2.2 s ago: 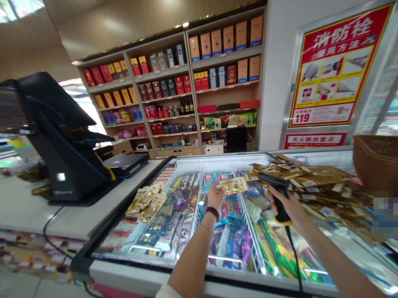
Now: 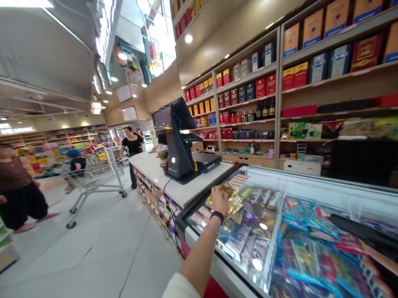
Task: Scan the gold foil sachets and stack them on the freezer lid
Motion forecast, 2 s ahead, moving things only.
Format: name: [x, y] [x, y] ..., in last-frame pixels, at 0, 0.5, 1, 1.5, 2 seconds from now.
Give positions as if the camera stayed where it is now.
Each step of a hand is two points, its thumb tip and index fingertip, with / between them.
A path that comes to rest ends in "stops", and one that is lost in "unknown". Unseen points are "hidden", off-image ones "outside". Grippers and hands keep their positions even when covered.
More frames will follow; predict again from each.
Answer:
left hand: [226, 195]/[223, 187] [225, 197]/[222, 190] [376, 241]/[379, 232] outside [381, 260]/[377, 246]

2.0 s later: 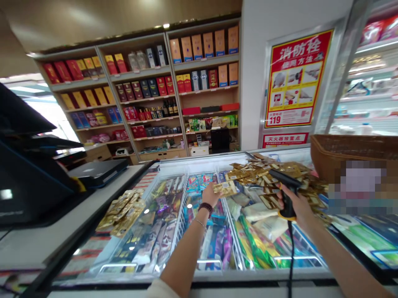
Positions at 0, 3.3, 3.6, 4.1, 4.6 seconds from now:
black and yellow barcode scanner: [287, 190] hidden [279, 186] [276, 185] [251, 187]
gold foil sachet: hidden hidden hidden [235, 175] [210, 182]
left hand: [220, 194]/[218, 188] [174, 192]/[177, 189] [230, 184]/[229, 178] [234, 181]/[228, 173] [206, 185]/[203, 180]

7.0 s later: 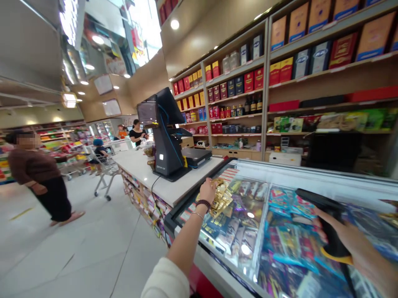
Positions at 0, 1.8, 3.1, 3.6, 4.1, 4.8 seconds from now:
black and yellow barcode scanner: [328, 217] outside [359, 239] [276, 205] [284, 208] hidden
gold foil sachet: hidden hidden [286, 208] [216, 190] [215, 190] hidden
right hand: [303, 210]/[316, 218] outside [336, 235]/[360, 262] [262, 200]/[275, 215] [267, 201]/[278, 215] outside

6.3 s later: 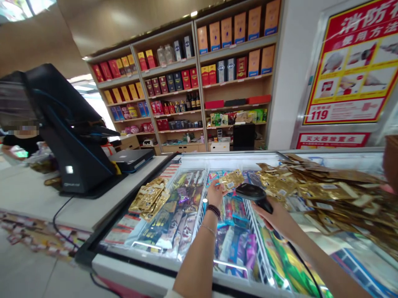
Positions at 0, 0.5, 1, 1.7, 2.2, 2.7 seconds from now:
black and yellow barcode scanner: [259, 199] [263, 200] [263, 200] [262, 197] [218, 189] [219, 191]
gold foil sachet: [231, 180] [232, 181] [232, 181] [224, 181] [163, 189] [153, 193]
left hand: [228, 182]/[222, 182] [227, 182]/[222, 183] [227, 181]/[221, 183] [219, 183]/[214, 183] [163, 185]/[158, 186] [150, 200]/[150, 194]
right hand: [250, 203]/[259, 211] [253, 202]/[263, 213] [252, 202]/[263, 214] [249, 197]/[260, 209] [206, 191]/[215, 192] [209, 190]/[215, 192]

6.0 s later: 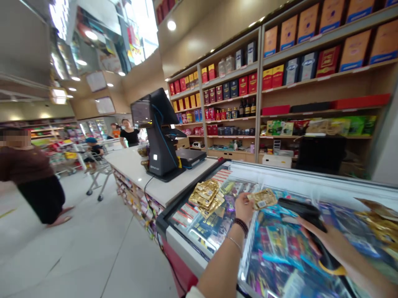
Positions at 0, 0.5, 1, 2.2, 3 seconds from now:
black and yellow barcode scanner: [310, 222] [330, 225] [357, 228] outside [325, 228]
gold foil sachet: [262, 199] [208, 188] [207, 189] hidden hidden
gold foil sachet: hidden hidden hidden [315, 213] [283, 200]
left hand: [257, 201]/[251, 195] [205, 186]/[203, 181] [237, 193]/[237, 189] [299, 206]/[296, 207] [276, 199]/[272, 200]

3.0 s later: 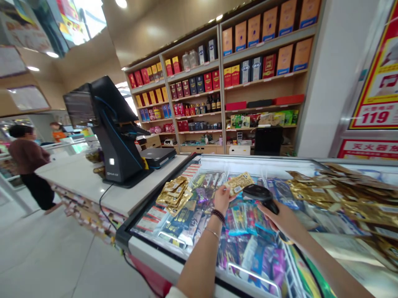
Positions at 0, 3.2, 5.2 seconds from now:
black and yellow barcode scanner: [264, 199] hidden [273, 197]

